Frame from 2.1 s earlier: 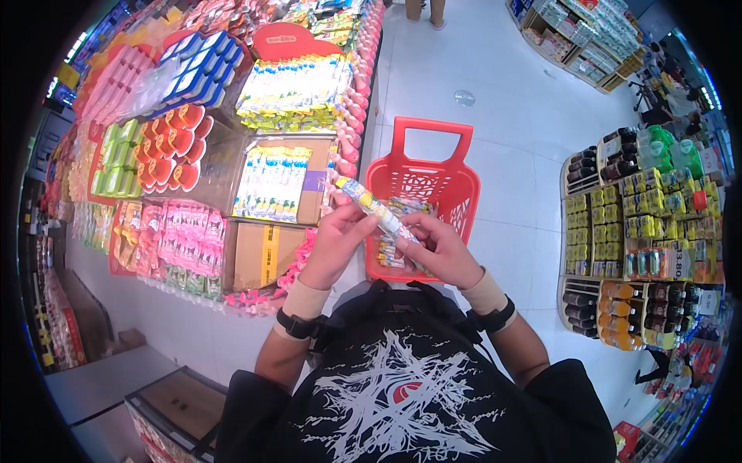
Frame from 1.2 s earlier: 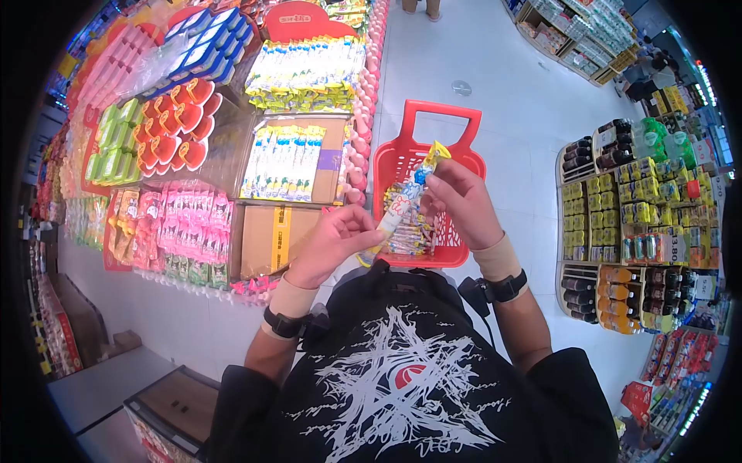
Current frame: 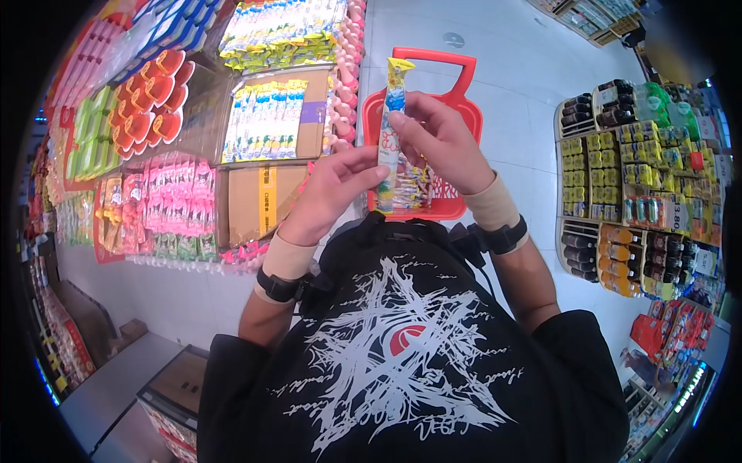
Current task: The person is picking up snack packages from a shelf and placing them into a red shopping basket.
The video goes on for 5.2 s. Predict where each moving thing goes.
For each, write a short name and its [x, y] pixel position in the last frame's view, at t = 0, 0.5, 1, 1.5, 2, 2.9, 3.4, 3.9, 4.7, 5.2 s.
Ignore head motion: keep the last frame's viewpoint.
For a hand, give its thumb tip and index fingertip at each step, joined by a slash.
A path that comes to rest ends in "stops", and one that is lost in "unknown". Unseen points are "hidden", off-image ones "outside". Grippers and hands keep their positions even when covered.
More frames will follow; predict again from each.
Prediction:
long white snack stick pack with yellow ends: [391, 137] [382, 142] [295, 111] [307, 113] stops
left hand: [388, 168]/[395, 157] [380, 160]/[388, 154] [303, 112]/[289, 113] [312, 114]/[297, 118] [307, 118]/[288, 126] [419, 162]/[412, 163] [404, 175]/[399, 176] [393, 177]/[387, 177] [390, 160]/[385, 149] [397, 148]/[390, 149]
right hand: [394, 119]/[386, 111] [378, 127]/[381, 118] [437, 136]/[432, 136] [494, 146]/[487, 145] [516, 142]/[507, 143] [500, 170]/[495, 174] [462, 169]/[460, 172] [435, 168]/[435, 168] [416, 162]/[418, 156] [417, 162]/[418, 157]

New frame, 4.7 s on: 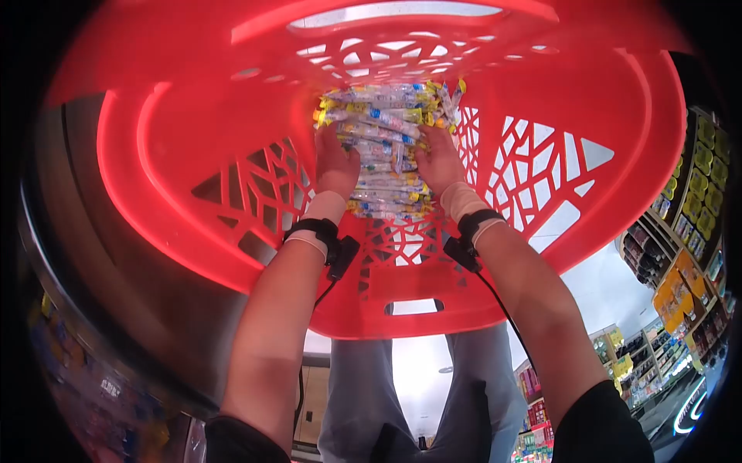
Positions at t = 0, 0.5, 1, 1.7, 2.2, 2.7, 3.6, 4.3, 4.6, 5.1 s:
long white snack stick pack with yellow ends: [385, 120] [386, 134] [397, 197] [462, 347] outside hidden hidden hidden hidden hidden
left hand: [351, 147]/[334, 123] [357, 130]/[344, 128] [390, 177]/[389, 192] [471, 343]/[469, 336] unknown
right hand: [417, 149]/[422, 129] [418, 156]/[421, 141] [418, 231]/[425, 212] [467, 381]/[468, 352] outside unknown

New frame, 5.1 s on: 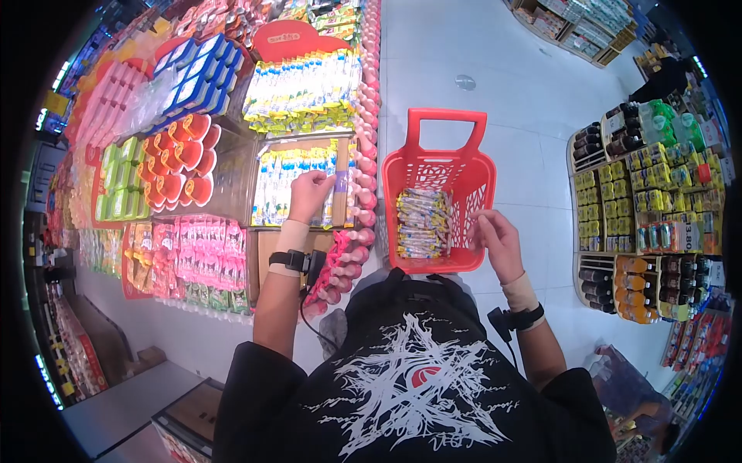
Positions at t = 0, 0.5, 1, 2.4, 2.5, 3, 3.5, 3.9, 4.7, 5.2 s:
left hand: [334, 178]/[326, 177] [340, 183]/[328, 181] [335, 185]/[322, 189] [446, 229]/[442, 237] [443, 230]/[439, 238] [428, 230]/[426, 236] [428, 228]/[426, 231] [423, 224]/[419, 225] [432, 223]/[428, 224] [432, 222]/[433, 228]
right hand: [483, 219]/[473, 218] [490, 213]/[480, 214] [522, 208]/[512, 211] [524, 229]/[519, 233] [517, 228]/[512, 233] [476, 220]/[472, 225] [450, 221]/[447, 225] [436, 219]/[434, 223] [430, 217]/[429, 222] [435, 227]/[433, 233]

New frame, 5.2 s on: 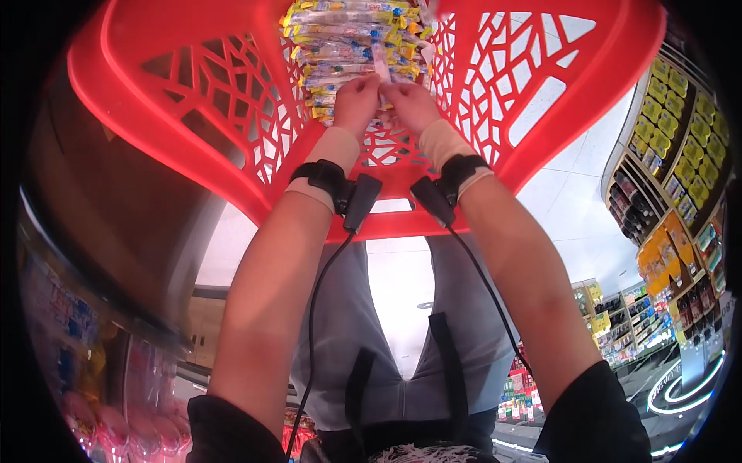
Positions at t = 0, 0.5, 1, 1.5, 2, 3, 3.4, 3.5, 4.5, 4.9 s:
long white snack stick pack with orange-yellow ends: [381, 67] [398, 136] [471, 216] [556, 451] hidden hidden hidden hidden hidden hidden
left hand: [373, 74]/[380, 83] [387, 92]/[400, 100] [526, 188]/[517, 182] unknown
right hand: [381, 86]/[379, 97] [417, 173]/[404, 181] [497, 289]/[471, 266] outside unknown

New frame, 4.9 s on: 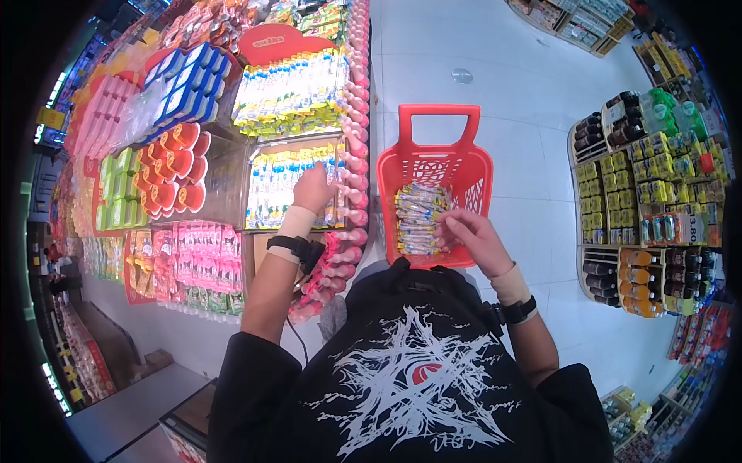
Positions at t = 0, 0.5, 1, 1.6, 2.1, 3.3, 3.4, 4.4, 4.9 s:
left hand: [336, 182]/[322, 172] [332, 183]/[324, 182] [315, 178]/[309, 179] [420, 198]/[415, 201] [435, 221]/[429, 226] [414, 228]/[412, 227] [413, 228]/[411, 225] [409, 209]/[412, 205] [414, 218]/[413, 213]
right hand: [452, 221]/[438, 223] [461, 212]/[448, 214] [515, 203]/[502, 205] [526, 208]/[516, 213] [503, 224]/[496, 229] [446, 226]/[446, 221] [444, 225]/[444, 220] [429, 215]/[431, 211] [430, 211]/[436, 216]

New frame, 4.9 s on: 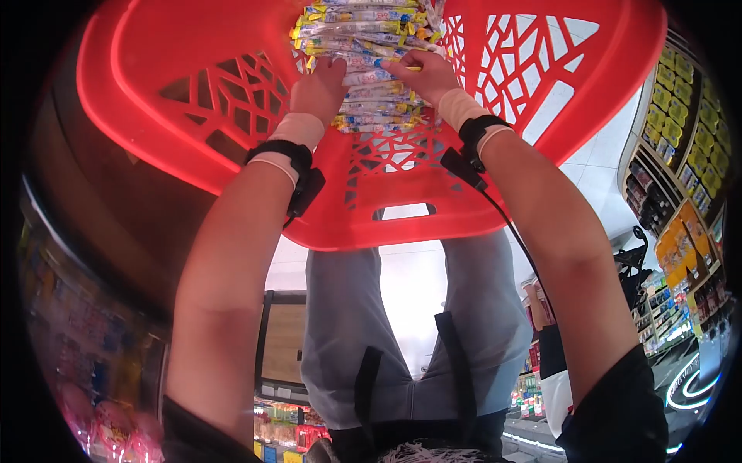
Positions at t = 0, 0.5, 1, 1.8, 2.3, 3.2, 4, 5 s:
long white snack stick pack with yellow ends: [369, 64] [389, 107] [437, 163] outside hidden hidden hidden hidden
left hand: [344, 85]/[340, 70] [383, 128]/[368, 118] [438, 203]/[431, 188] outside unknown
right hand: [385, 68]/[404, 71] [410, 86]/[415, 98] [436, 150]/[444, 172] outside unknown

